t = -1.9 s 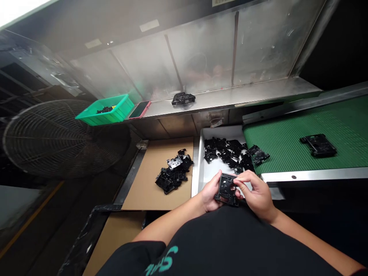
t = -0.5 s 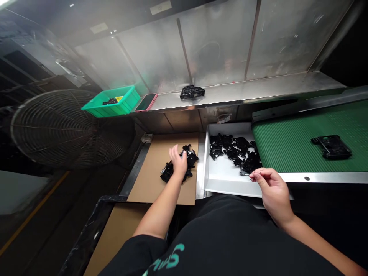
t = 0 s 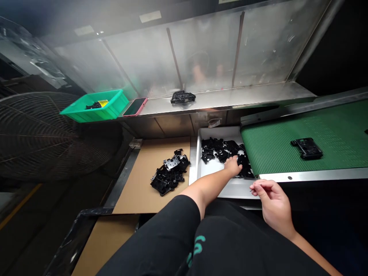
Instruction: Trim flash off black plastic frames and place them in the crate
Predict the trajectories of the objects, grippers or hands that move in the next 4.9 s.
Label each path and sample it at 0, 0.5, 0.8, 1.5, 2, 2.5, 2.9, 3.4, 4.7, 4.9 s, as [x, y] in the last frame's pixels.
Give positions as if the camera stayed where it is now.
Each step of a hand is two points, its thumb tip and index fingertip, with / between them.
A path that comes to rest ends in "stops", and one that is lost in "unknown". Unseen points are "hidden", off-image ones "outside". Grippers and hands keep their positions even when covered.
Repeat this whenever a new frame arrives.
small metal trimming blade: [252, 192] [267, 196] [257, 187] [244, 169] [246, 171] [246, 174] [246, 177] [244, 177] [255, 186] [244, 180]
black plastic frame: [240, 165] [242, 167] [230, 180] [234, 180] [235, 183] [230, 184] [175, 183] hidden hidden hidden
black plastic frame: hidden hidden hidden hidden hidden hidden [240, 175] [240, 175] [228, 183] [231, 189]
left hand: [244, 161]/[242, 158] [239, 164]/[241, 165] [228, 175]/[229, 176] [226, 169]/[233, 164] [227, 170]/[235, 166] [222, 173]/[230, 168] [181, 185]/[175, 176] [163, 169]/[151, 165] [223, 168]/[238, 178] [219, 168]/[237, 177]
right hand: [255, 185]/[256, 187] [271, 190]/[272, 192] [261, 182]/[261, 183] [249, 167]/[250, 169] [250, 169]/[252, 172] [256, 168]/[257, 171] [251, 172]/[251, 174] [249, 170]/[250, 173] [261, 180]/[261, 181] [252, 176]/[252, 177]

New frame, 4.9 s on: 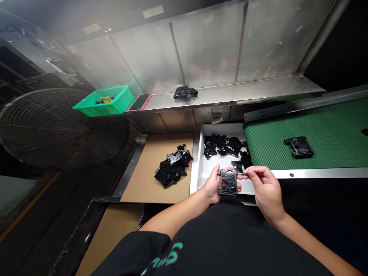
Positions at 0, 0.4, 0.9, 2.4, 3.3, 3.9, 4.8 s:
small metal trimming blade: [242, 174] [237, 176] [219, 176] [246, 176] [216, 172] [208, 175] [231, 179]
black plastic frame: [228, 182] [225, 187] [207, 185] hidden hidden hidden hidden
black plastic frame: hidden hidden hidden [235, 168] [208, 178] [205, 179] hidden
left hand: [219, 163]/[236, 172] [214, 165]/[234, 172] [203, 165]/[220, 173] [233, 178]/[236, 174] [198, 162]/[219, 170] [196, 161]/[215, 171] [221, 161]/[224, 158]
right hand: [249, 171]/[249, 172] [244, 175]/[245, 177] [225, 173]/[226, 175] [249, 170]/[250, 176] [221, 170]/[223, 170] [212, 173]/[214, 173] [233, 174]/[235, 178]

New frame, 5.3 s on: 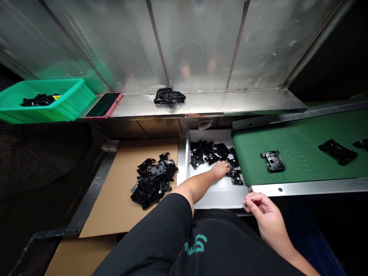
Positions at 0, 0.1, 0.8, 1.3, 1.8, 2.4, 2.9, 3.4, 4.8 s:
small metal trimming blade: [244, 207] [242, 208] [222, 205] [209, 205] [204, 198] [202, 198] [199, 210] [203, 209] [243, 212]
black plastic frame: [231, 172] [229, 173] [205, 196] [197, 210] [198, 210] [197, 211] [197, 215] [195, 217] hidden
left hand: [231, 174]/[232, 176] [231, 178]/[229, 176] [200, 179]/[214, 182] [191, 189]/[209, 192] [192, 188]/[209, 191] [191, 188]/[205, 189] [193, 192]/[202, 196] [190, 194]/[207, 196] [238, 187]/[244, 183]
right hand: [245, 201]/[246, 203] [244, 200]/[245, 203] [225, 199]/[227, 201] [215, 203]/[218, 204] [207, 199]/[210, 202] [205, 200]/[208, 202] [203, 208]/[203, 214] [211, 208]/[214, 209] [247, 208]/[248, 211]

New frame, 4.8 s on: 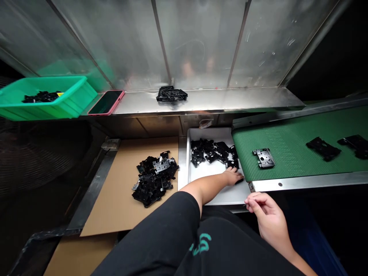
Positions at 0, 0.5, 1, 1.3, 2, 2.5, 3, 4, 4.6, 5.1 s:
small metal trimming blade: [246, 205] [242, 194] [218, 184] [210, 186] [208, 185] [203, 191] [208, 189] [240, 200] [244, 193] [222, 182]
black plastic frame: [238, 177] [224, 182] [209, 195] [202, 198] [201, 198] [200, 198] [190, 189] hidden hidden hidden
black plastic frame: hidden hidden hidden hidden hidden hidden hidden [233, 164] [223, 177] [210, 190]
left hand: [239, 183]/[244, 179] [224, 173]/[232, 175] [200, 178]/[216, 178] [194, 182]/[211, 180] [194, 181]/[209, 180] [192, 183]/[206, 180] [182, 178]/[195, 177] [235, 173]/[237, 166] [223, 174]/[224, 167] [201, 176]/[214, 175]
right hand: [249, 201]/[250, 204] [247, 189]/[249, 193] [224, 181]/[226, 184] [214, 185]/[217, 188] [211, 185]/[214, 188] [205, 190]/[207, 196] [210, 186]/[211, 189] [243, 196]/[244, 201] [246, 189]/[247, 193] [228, 180]/[230, 182]

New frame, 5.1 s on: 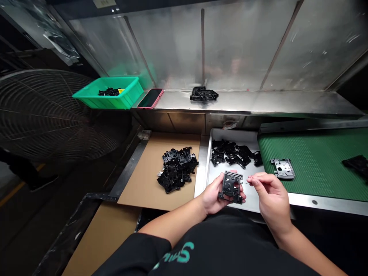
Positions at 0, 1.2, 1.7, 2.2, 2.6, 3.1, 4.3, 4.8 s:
small metal trimming blade: [246, 181] hidden [268, 198] [283, 200] [278, 197] [253, 193] [228, 193] [235, 198]
black plastic frame: [231, 187] [182, 157] hidden hidden hidden hidden hidden hidden
black plastic frame: hidden hidden hidden [251, 160] [245, 153] [232, 182] [217, 198] [175, 156]
left hand: [224, 172]/[237, 174] [192, 157]/[188, 148] [246, 168]/[245, 157] [255, 162]/[260, 157] [248, 161]/[244, 150] [235, 177]/[236, 176] [210, 175]/[231, 191] [181, 153]/[175, 145]

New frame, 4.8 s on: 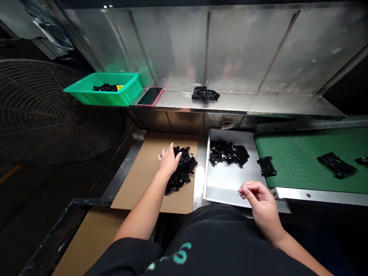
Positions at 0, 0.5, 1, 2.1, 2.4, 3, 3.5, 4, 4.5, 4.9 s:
small metal trimming blade: [239, 194] [260, 194] [268, 196] [232, 195] [233, 198] [256, 197] [282, 203] [278, 197] [255, 193] [240, 188]
black plastic frame: hidden hidden [231, 158] [220, 189] [207, 179] [203, 174] [200, 170] stops
black plastic frame: hidden hidden hidden hidden hidden hidden [243, 154] [246, 160] [230, 171] [223, 180]
left hand: [181, 152]/[174, 144] [231, 164]/[229, 159] [236, 158]/[235, 160] [211, 172]/[225, 176] [204, 167]/[210, 166] [214, 158]/[211, 150] [249, 155]/[245, 150] [245, 154]/[246, 156] [232, 176]/[233, 165] [217, 168]/[226, 165]
right hand: [243, 188]/[244, 193] [265, 190]/[266, 194] [272, 192]/[273, 195] [239, 192]/[240, 195] [238, 192]/[239, 195] [260, 191]/[261, 195] [287, 197]/[286, 201] [283, 192]/[282, 195] [258, 187]/[259, 190] [246, 184]/[249, 187]

